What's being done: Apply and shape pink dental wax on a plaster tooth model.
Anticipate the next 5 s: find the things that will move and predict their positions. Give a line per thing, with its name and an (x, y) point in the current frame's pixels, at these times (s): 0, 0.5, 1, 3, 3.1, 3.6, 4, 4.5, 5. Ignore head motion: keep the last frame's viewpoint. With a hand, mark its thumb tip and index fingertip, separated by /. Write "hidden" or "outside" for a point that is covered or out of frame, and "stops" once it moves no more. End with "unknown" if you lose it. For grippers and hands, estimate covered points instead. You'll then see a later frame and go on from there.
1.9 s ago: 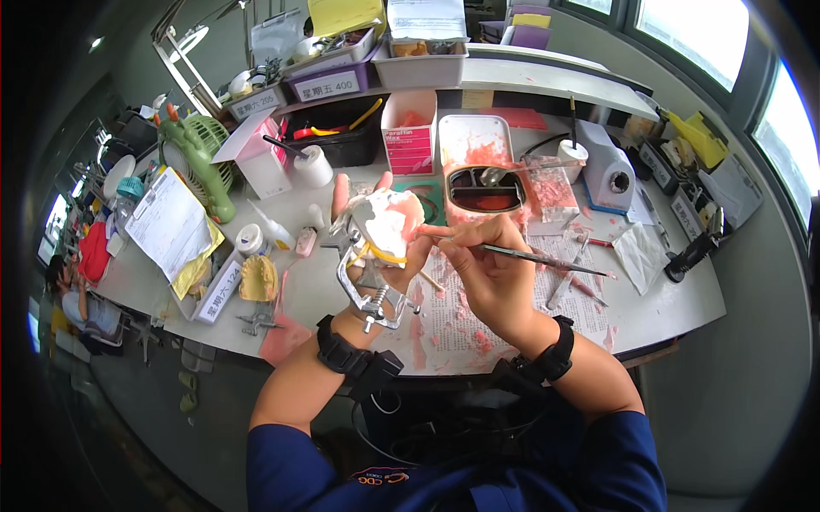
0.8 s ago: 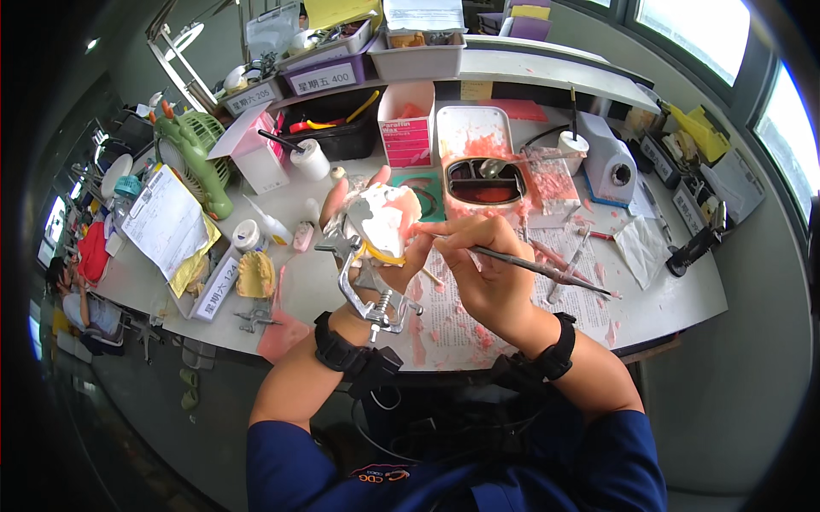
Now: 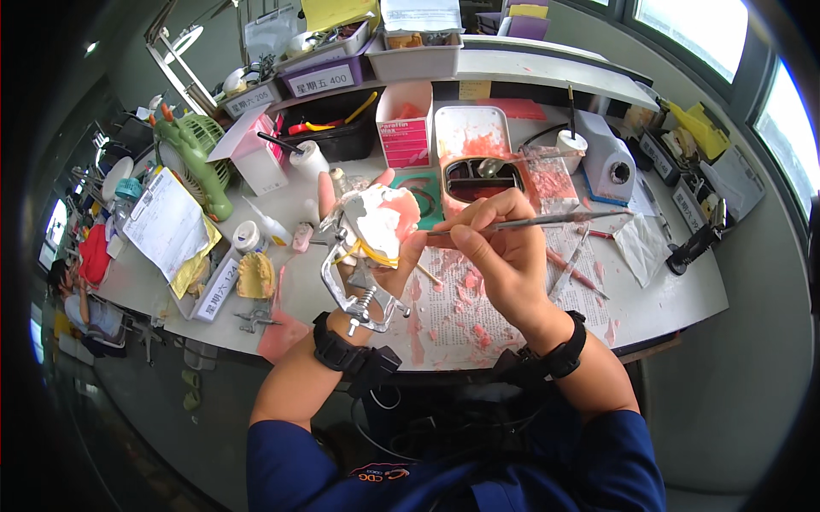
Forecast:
plaster tooth model with pink wax on metal articulator: (372, 239) (373, 240) (373, 239) (363, 219) (362, 223) (365, 224) (369, 220) (368, 223) (374, 215)
double-ended metal wax carving knife: (533, 221) (526, 241) (525, 250) (537, 218) (524, 247) (521, 251) (509, 280) (524, 238) (519, 256)
left hand: (427, 237)/(322, 175) (420, 235)/(368, 185) (426, 233)/(377, 184) (425, 230)/(376, 183) (422, 226)/(381, 186) (415, 232)/(394, 193) (424, 231)/(392, 195) (427, 228)/(415, 211) (423, 230)/(405, 200)
right hand: (457, 233)/(473, 223) (449, 238)/(456, 241) (448, 240)/(456, 242) (465, 222)/(475, 213) (450, 236)/(464, 228) (443, 240)/(453, 236) (442, 238)/(451, 241) (444, 234)/(456, 231) (439, 229)/(451, 232)

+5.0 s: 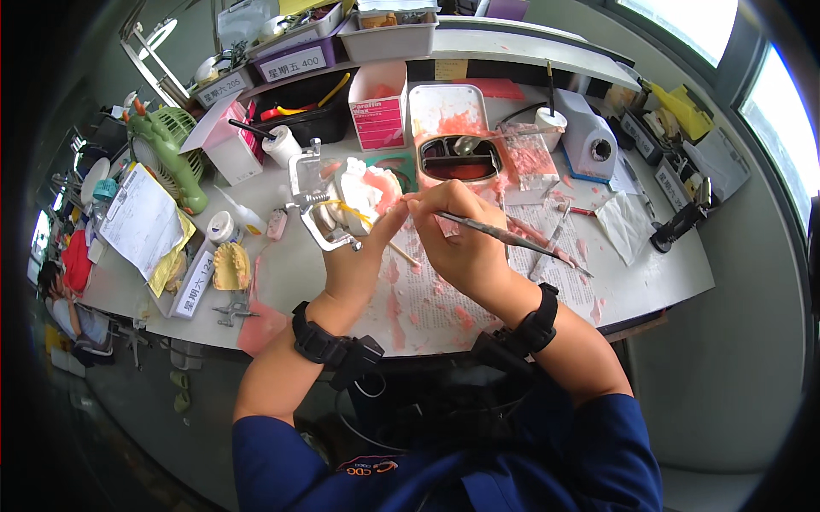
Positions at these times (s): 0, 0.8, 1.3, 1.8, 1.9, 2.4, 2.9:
plaster tooth model with pink wax on metal articulator: (348, 197) (358, 187) (414, 168) (416, 196) (417, 197) (415, 199) (425, 181)
double-ended metal wax carving knife: (500, 234) (639, 198) (593, 155) (568, 199) (564, 203) (559, 222) (572, 172)
left hand: (399, 211)/(380, 181) (415, 207)/(342, 146) (471, 187)/(429, 142) (466, 206)/(399, 154) (467, 207)/(401, 152) (461, 210)/(397, 157) (458, 206)/(406, 160)
right hand: (415, 208)/(428, 211) (590, 173)/(587, 164) (514, 140)/(515, 127) (490, 199)/(503, 196) (486, 206)/(501, 201) (483, 204)/(500, 206) (514, 181)/(522, 165)

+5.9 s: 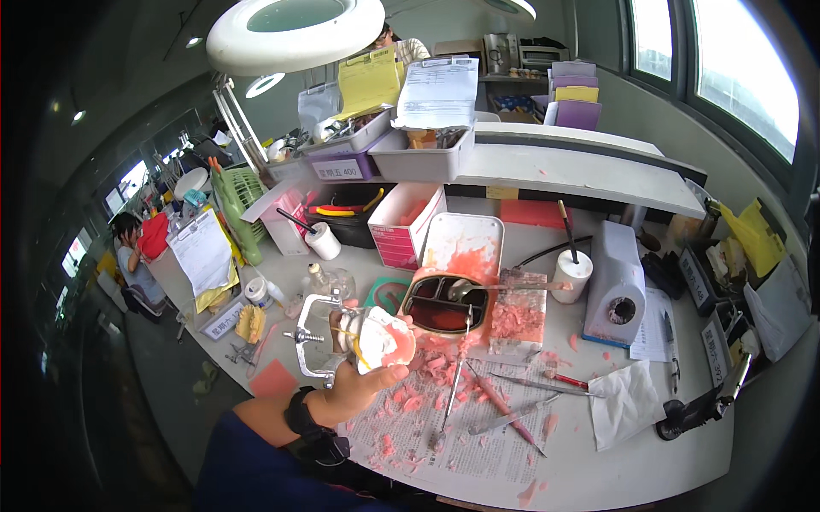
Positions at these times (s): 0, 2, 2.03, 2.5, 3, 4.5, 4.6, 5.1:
plaster tooth model with pink wax on metal articulator: (363, 339) (367, 326) (367, 326) (364, 334) (366, 326) (376, 305) (377, 308) (375, 313)
left hand: (404, 371)/(370, 299) (401, 359)/(369, 296) (401, 359)/(368, 297) (400, 370)/(368, 299) (399, 360)/(376, 301) (404, 337)/(394, 298) (408, 340)/(398, 300) (409, 348)/(394, 297)

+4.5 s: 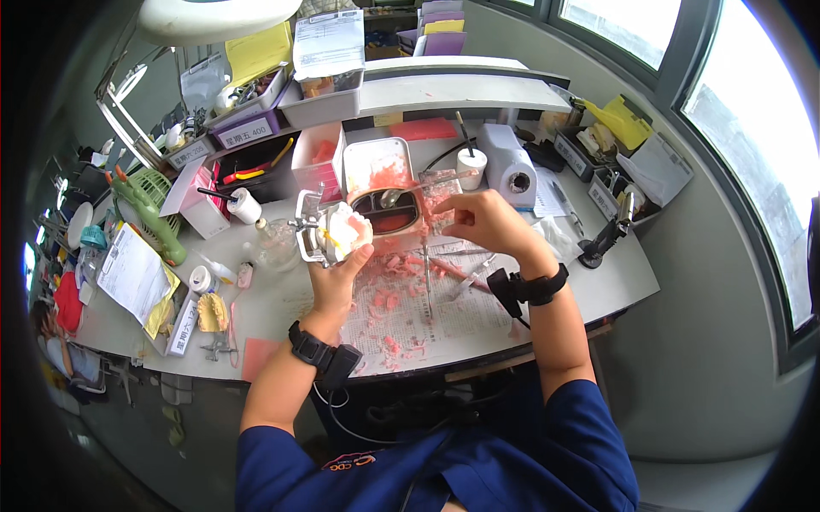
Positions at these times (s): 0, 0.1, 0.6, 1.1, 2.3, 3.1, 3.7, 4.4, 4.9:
plaster tooth model with pink wax on metal articulator: (333, 230) (333, 233) (331, 239) (331, 240) (340, 251) (344, 238) (344, 235) (340, 241) (339, 243)
double-ended metal wax carving knife: (477, 251) (477, 251) (483, 248) (485, 174) (455, 250) (468, 224) (457, 239) (450, 237) (452, 257)
left hand: (368, 246)/(344, 220) (370, 248)/(347, 221) (371, 256)/(341, 221) (366, 254)/(344, 231) (376, 265)/(304, 227) (386, 262)/(314, 216) (381, 261)/(304, 215) (389, 269)/(328, 225) (388, 265)/(323, 228)
right hand: (452, 232)/(438, 212) (481, 236)/(476, 225) (500, 247)/(500, 243) (466, 180)/(473, 173) (394, 260)/(404, 253) (410, 239)/(424, 229) (402, 242)/(416, 237) (397, 250)/(407, 247) (388, 264)/(400, 261)

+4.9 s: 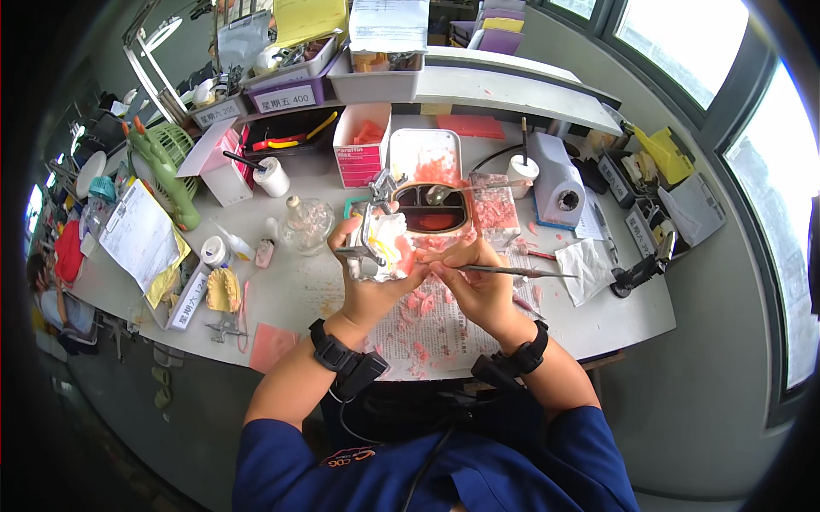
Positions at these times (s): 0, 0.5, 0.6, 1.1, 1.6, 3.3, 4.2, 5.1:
double-ended metal wax carving knife: (500, 270) (506, 253) (504, 255) (511, 248) (498, 277) (504, 258) (502, 256) (497, 261)
right hand: (433, 269)/(446, 268) (447, 260)/(459, 253) (439, 268)/(452, 261) (455, 251)/(469, 243) (435, 262)/(447, 265) (439, 263)/(453, 263) (441, 263)/(454, 256) (432, 265)/(443, 260)

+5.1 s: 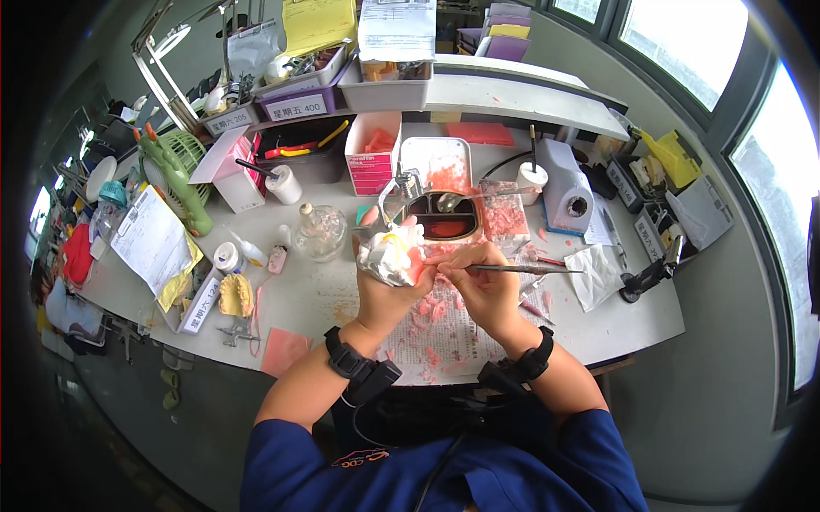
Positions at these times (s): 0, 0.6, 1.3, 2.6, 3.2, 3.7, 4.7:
double-ended metal wax carving knife: (507, 268) (510, 258) (535, 254) (513, 262) (509, 272) (512, 263) (510, 270)
left hand: (431, 271)/(381, 213) (436, 273)/(380, 210) (436, 278)/(388, 210) (433, 266)/(389, 212) (436, 268)/(377, 211) (436, 266)/(363, 212) (434, 266)/(377, 224)
right hand: (443, 271)/(454, 266) (451, 270)/(461, 268) (477, 265)/(482, 256) (449, 268)/(462, 265) (442, 267)/(458, 264) (448, 265)/(463, 260) (443, 267)/(458, 266)

